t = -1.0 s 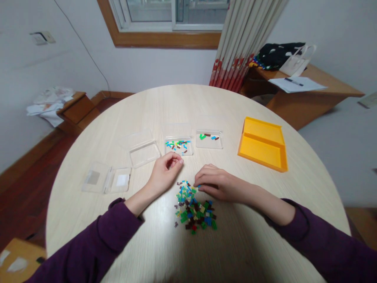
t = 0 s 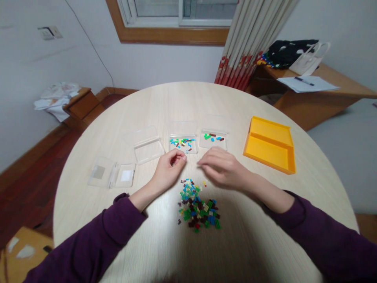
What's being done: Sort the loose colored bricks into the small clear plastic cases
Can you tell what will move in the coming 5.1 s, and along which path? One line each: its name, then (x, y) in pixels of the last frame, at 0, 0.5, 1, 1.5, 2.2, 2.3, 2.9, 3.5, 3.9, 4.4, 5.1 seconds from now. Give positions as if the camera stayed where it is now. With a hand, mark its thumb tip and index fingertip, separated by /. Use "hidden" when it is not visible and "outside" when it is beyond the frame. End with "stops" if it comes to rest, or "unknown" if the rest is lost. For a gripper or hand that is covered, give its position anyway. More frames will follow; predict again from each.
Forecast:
green brick: hidden hidden hidden hidden hidden (209, 205) (216, 141) (216, 144) stops
right hand: (204, 165)/(197, 168) (199, 190)/(195, 194) (203, 162)/(200, 165) (218, 149)/(211, 149) (211, 210)/(205, 207) (209, 211)/(206, 209) (220, 141)/(220, 144) (213, 207)/(206, 207) (211, 211)/(204, 213) (208, 199)/(201, 201) (205, 187)/(204, 193)

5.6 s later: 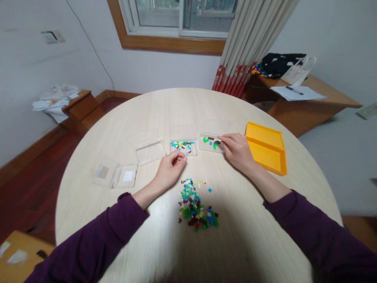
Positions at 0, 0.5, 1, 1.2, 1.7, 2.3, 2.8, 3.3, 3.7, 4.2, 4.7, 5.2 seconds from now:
right hand: (221, 142)/(215, 139) (195, 181)/(188, 182) (202, 182)/(194, 189) (202, 183)/(194, 190) (200, 198)/(197, 201) (197, 185)/(196, 187) (195, 176)/(192, 178) (183, 178)/(180, 179) (192, 168)/(188, 171) (217, 145)/(211, 145) (209, 198)/(206, 204) (206, 197)/(200, 202)

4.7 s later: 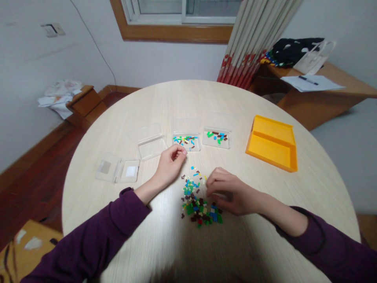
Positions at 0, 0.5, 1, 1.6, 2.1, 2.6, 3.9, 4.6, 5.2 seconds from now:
dark brown brick: hidden hidden hidden (204, 202) (222, 136) hidden hidden hidden hidden
left hand: (186, 152)/(185, 156) (186, 153)/(185, 156) (186, 153)/(185, 156) (186, 152)/(185, 157) (187, 152)/(186, 156) (184, 151)/(182, 155) (188, 211)/(193, 212) (186, 203)/(188, 202) (182, 197)/(182, 200)
right hand: (213, 195)/(209, 201) (209, 194)/(203, 199) (210, 197)/(203, 201) (207, 203)/(203, 205) (223, 139)/(219, 139) (203, 183)/(199, 185) (211, 210)/(210, 213) (219, 220)/(218, 219) (230, 221)/(215, 229)

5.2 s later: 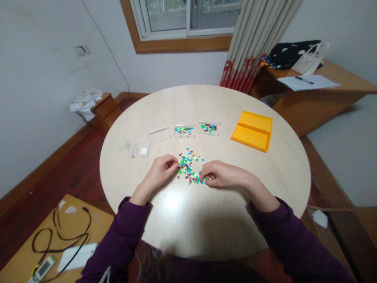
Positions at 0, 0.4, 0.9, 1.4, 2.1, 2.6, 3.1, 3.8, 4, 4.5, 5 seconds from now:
small blue brick: hidden (203, 182) (202, 158) (211, 126) hidden hidden hidden hidden hidden hidden hidden
green brick: hidden hidden hidden (171, 153) (209, 129) (210, 130) hidden hidden hidden hidden hidden
left hand: (179, 164)/(179, 167) (181, 169)/(182, 168) (178, 160)/(180, 159) (174, 152)/(171, 148) (175, 155)/(172, 150) (175, 155)/(175, 156) (183, 153)/(184, 154) (195, 176)/(197, 174) (192, 175)/(196, 175) (192, 174)/(192, 176) (191, 166)/(191, 167)
right hand: (212, 180)/(201, 186) (210, 181)/(204, 186) (203, 158)/(201, 160) (207, 125)/(204, 128) (198, 132)/(194, 133) (211, 130)/(207, 130) (198, 165)/(196, 168) (202, 171)/(199, 174) (200, 167)/(198, 170) (198, 173)/(194, 178) (196, 169)/(193, 174)

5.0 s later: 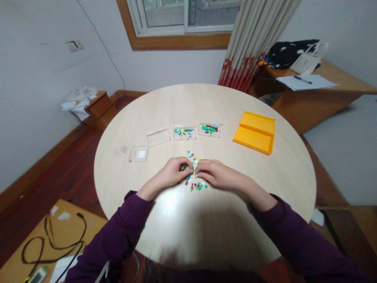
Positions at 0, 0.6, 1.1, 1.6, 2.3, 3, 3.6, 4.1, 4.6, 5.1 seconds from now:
left hand: (192, 171)/(192, 172) (193, 162)/(189, 161) (194, 161)/(187, 162) (191, 160)/(188, 160) (176, 151)/(176, 152) (180, 160)/(184, 160) (179, 159)/(183, 161) (178, 157)/(182, 158) stops
right hand: (197, 174)/(195, 179) (192, 161)/(193, 162) (191, 160)/(191, 160) (195, 150)/(196, 151) (212, 125)/(208, 128) (194, 152)/(192, 155) (200, 150)/(194, 153) (197, 155)/(194, 156) (193, 156)/(191, 158) (194, 157)/(191, 160)

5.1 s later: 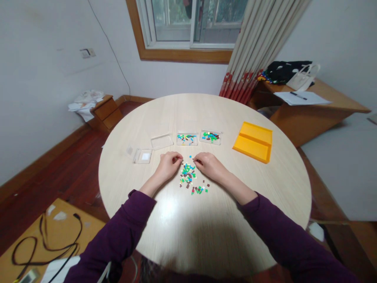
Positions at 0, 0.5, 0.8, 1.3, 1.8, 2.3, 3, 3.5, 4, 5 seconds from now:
left hand: (180, 160)/(183, 161) (179, 159)/(182, 160) (179, 160)/(182, 160) (176, 157)/(179, 158) (177, 157)/(181, 158) (178, 158)/(181, 159) (179, 158)/(181, 159) (180, 158)/(182, 159) (194, 163)/(195, 163) (180, 153)/(181, 155)
right hand: (195, 162)/(192, 164) (198, 160)/(196, 163) (200, 160)/(197, 162) (191, 135)/(187, 136) (201, 145)/(194, 148) (207, 169)/(203, 169) (206, 163)/(201, 163) (205, 165)/(202, 168) (202, 165)/(199, 168) (196, 151)/(193, 152)

